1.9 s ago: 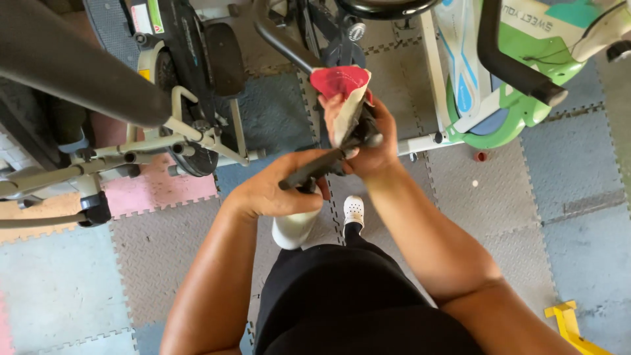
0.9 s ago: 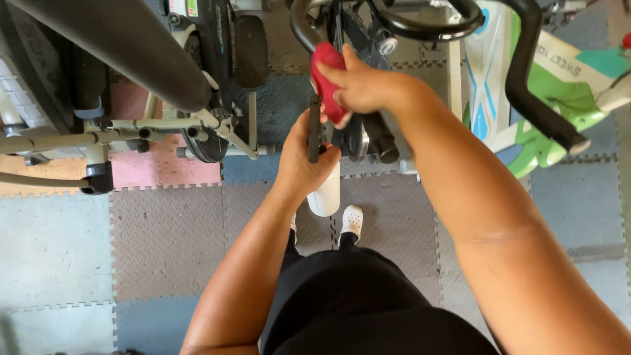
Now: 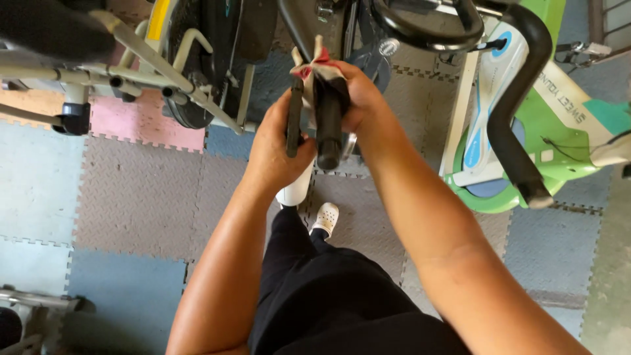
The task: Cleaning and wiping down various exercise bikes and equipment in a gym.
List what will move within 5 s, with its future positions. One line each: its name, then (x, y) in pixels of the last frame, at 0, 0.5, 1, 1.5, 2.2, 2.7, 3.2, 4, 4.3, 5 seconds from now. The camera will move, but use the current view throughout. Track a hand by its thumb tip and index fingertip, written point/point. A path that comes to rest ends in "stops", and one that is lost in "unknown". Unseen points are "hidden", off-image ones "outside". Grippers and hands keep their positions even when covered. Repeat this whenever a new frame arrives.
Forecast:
white spray bottle with black trigger head: (296, 158) (285, 135) (280, 131) (289, 140) (269, 117) (262, 104) (271, 78) stops
red and grey cleaning cloth: (317, 75) (287, 9) (312, 63) (351, 67) (287, 16) (335, 40) (315, 26) (316, 28) outside outside
left hand: (309, 134)/(296, 87) (299, 116)/(289, 71) (295, 115)/(288, 62) (304, 122)/(294, 76) (282, 102)/(275, 62) (273, 85)/(271, 53) (281, 78)/(284, 19) (283, 77)/(287, 14) stops
right hand: (323, 60)/(299, 69) (270, 7)/(278, 15) (313, 34)/(298, 46) (359, 62)/(358, 48) outside (347, 43)/(341, 34) (324, 2)/(316, 7) (309, 9)/(311, 17) (287, 2)/outside (330, 10)/outside

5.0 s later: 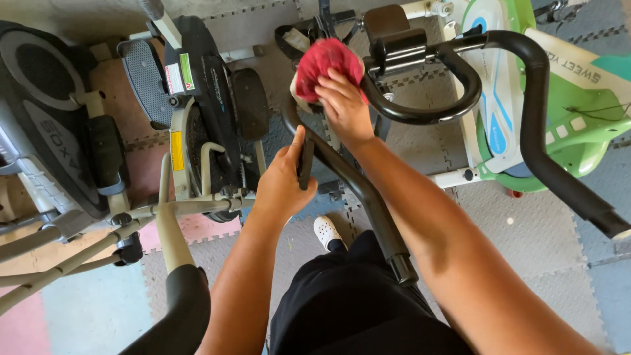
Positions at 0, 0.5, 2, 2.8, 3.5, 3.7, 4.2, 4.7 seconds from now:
white spray bottle with black trigger head: (304, 181) (304, 191) (419, 221) (396, 191) (412, 199) (434, 194) (484, 173) (501, 175)
red and grey cleaning cloth: (329, 72) (336, 88) (460, 129) (378, 103) (381, 104) (451, 99) (457, 84) (442, 66)
left hand: (308, 179)/(298, 126) (314, 188)/(305, 136) (429, 207)/(414, 166) (410, 180)/(386, 135) (419, 187)/(402, 144) (446, 182)/(434, 142) (493, 163)/(457, 103) (498, 168)/(480, 108)
right hand: (323, 98)/(317, 88) (371, 76)/(353, 66) (489, 110)/(491, 115) (372, 110)/(379, 100) (380, 115)/(374, 89) (459, 117)/(432, 92) (459, 81)/(448, 75) (443, 43)/(428, 60)

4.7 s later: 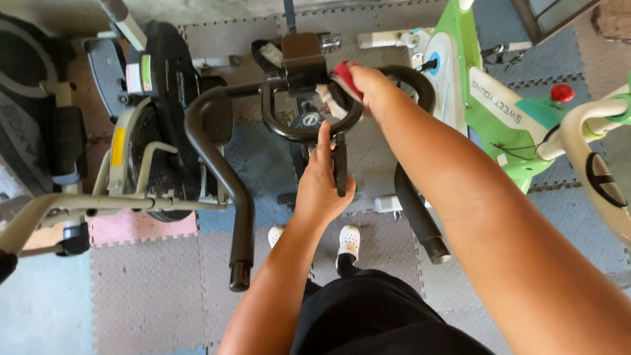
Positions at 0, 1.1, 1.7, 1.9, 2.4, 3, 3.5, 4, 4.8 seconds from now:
white spray bottle with black trigger head: (341, 182) (353, 263) (356, 279) (355, 284) (356, 283) (369, 293) (367, 315) (351, 272) (363, 187)
red and grey cleaning cloth: (341, 87) (389, 196) (374, 204) (366, 164) (377, 200) (365, 163) (392, 214) (424, 198) (389, 133)
left hand: (345, 177)/(319, 124) (368, 268)/(374, 214) (368, 273)/(377, 236) (365, 277)/(386, 239) (371, 279)/(383, 239) (375, 286)/(385, 246) (375, 314)/(393, 275) (359, 269)/(355, 227) (369, 177)/(365, 146)
right hand: (340, 68)/(329, 81) (406, 196)/(379, 188) (394, 206)/(373, 201) (380, 164)/(366, 162) (401, 201)/(378, 188) (395, 143)/(361, 142) (402, 205)/(378, 211) (444, 241)/(433, 194) (379, 154)/(369, 141)

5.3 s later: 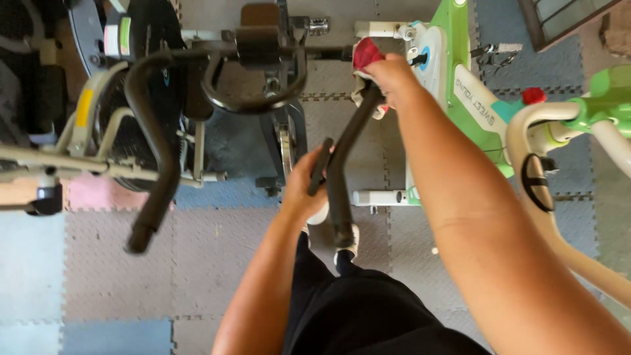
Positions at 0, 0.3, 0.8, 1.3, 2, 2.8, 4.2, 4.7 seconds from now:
white spray bottle with black trigger head: (317, 187) (315, 189) (322, 178) (334, 141) (344, 117) (354, 107) (329, 131) (329, 127)
red and grey cleaning cloth: (368, 69) (382, 79) (345, 167) (387, 69) (376, 70) (388, 75) (362, 71) (380, 79)
left hand: (332, 176)/(325, 147) (325, 177)/(328, 151) (327, 142)/(340, 138) (345, 130)/(341, 103) (351, 110)/(345, 87) (363, 100)/(356, 93) (369, 113)/(343, 92) (375, 117)/(342, 90)
right hand: (368, 70)/(374, 67) (397, 68)/(369, 70) (362, 151)/(350, 160) (378, 65)/(386, 58) (347, 68)/(349, 73) (374, 35)/(358, 58) (349, 81)/(363, 66) (370, 88)/(382, 81)

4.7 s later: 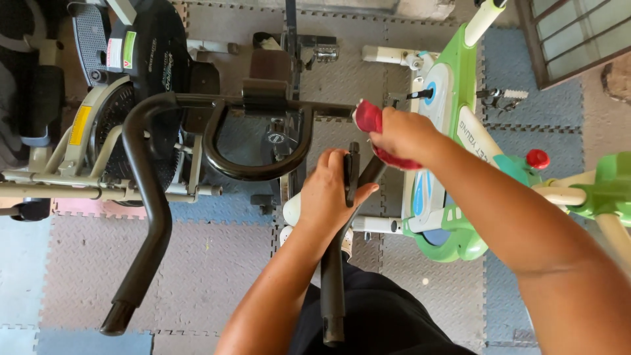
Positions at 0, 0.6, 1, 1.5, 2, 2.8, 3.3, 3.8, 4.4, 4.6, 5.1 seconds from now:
white spray bottle with black trigger head: (328, 190) (331, 188) (328, 189) (329, 187) (332, 188) (333, 185) (335, 187) (348, 180) (337, 202) (338, 200) (326, 204)
red and grey cleaning cloth: (383, 133) (362, 110) (380, 136) (348, 113) (385, 132) (385, 130) (358, 111) (386, 137) (386, 157) (390, 134) (378, 148)
left hand: (376, 186)/(345, 154) (378, 184)/(347, 150) (372, 187)/(348, 153) (375, 182)/(347, 149) (376, 183)/(348, 153) (375, 182)/(347, 152) (380, 185)/(352, 155) (378, 185)/(353, 155) (366, 214)/(352, 172) (364, 213)/(350, 170) (364, 218)/(345, 170)
right hand: (372, 141)/(385, 135) (353, 114)/(357, 121) (365, 138)/(369, 135) (339, 123)/(345, 108) (368, 141)/(376, 137) (366, 127)/(366, 135) (368, 124)/(370, 114) (374, 129)/(372, 137) (384, 135)/(376, 144) (381, 130)/(385, 137) (400, 129)/(377, 133)

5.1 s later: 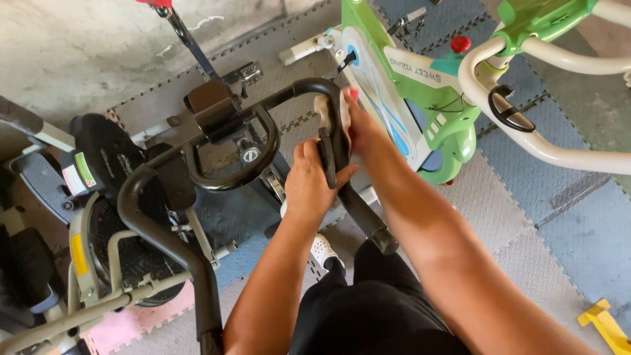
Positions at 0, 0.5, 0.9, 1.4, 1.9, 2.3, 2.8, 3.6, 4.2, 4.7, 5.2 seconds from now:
white spray bottle with black trigger head: (319, 176) (317, 183) (323, 210) (322, 219) (333, 229) (319, 217) (309, 232) (302, 235) (320, 226) (334, 246) (340, 268)
red and grey cleaning cloth: (338, 116) (339, 154) (326, 120) (318, 101) (332, 107) (334, 150) (354, 204) (335, 186) (374, 218) (345, 159) (361, 202)
left hand: (355, 168)/(318, 141) (356, 180)/(307, 144) (353, 189)/(305, 174) (339, 183)/(308, 174) (357, 195)/(325, 178) (353, 204)/(297, 179) (348, 238)/(299, 194) (342, 239)/(294, 197) (358, 227)/(306, 190) (368, 229)/(317, 202) (374, 245)/(321, 223)
right hand: (345, 91)/(330, 105) (351, 165)/(337, 142) (325, 124)/(326, 120) (312, 111)/(315, 106) (320, 100)/(320, 105) (347, 130)/(330, 140) (335, 211)/(341, 210) (338, 188)/(325, 190) (353, 213)/(372, 221) (328, 160)/(328, 165) (361, 173)/(345, 185)

